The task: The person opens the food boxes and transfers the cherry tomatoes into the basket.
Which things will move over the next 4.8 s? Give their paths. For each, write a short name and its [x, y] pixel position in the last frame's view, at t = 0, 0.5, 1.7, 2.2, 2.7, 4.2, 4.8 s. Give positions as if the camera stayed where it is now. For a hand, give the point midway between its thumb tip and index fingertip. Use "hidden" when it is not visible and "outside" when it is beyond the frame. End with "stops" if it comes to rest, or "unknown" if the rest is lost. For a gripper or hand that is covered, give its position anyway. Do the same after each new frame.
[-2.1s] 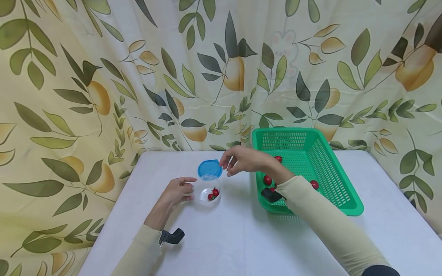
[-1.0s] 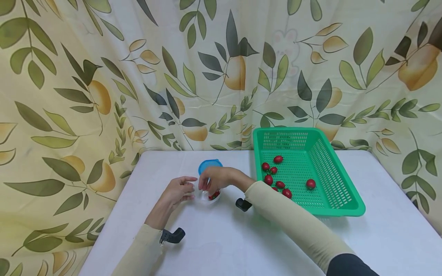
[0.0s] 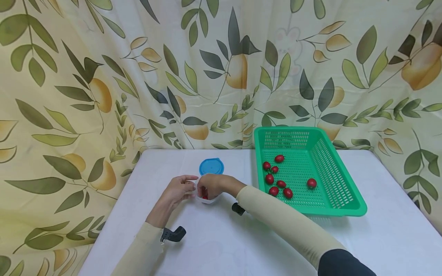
red cherry tomato: [205, 195] [205, 195] [206, 195] [208, 191] [213, 187] [246, 171] [264, 168]
right hand: [212, 199] [212, 199] [214, 196] [216, 192] [220, 189] [252, 173] [271, 170]

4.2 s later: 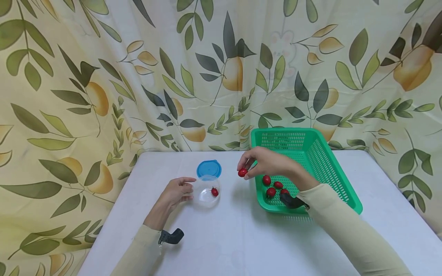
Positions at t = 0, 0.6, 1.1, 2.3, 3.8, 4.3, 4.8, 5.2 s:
red cherry tomato: [242, 172] [261, 168] [273, 168] [271, 192] stops
right hand: [249, 174] [267, 171] [280, 169] [267, 165] [221, 175] [211, 183] [207, 191] [205, 195]

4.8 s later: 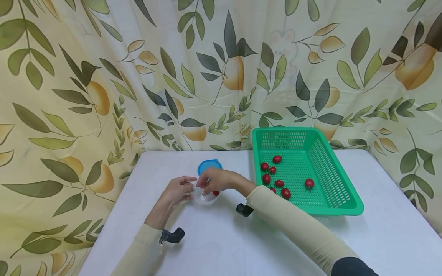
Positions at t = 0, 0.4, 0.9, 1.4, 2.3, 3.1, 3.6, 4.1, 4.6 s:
red cherry tomato: [215, 192] hidden hidden hidden [207, 197] [207, 190] [212, 184] [227, 175] [251, 168]
right hand: [208, 190] [206, 194] [208, 193] [211, 199] [214, 200] [214, 193] [218, 186] [233, 177] [257, 171]

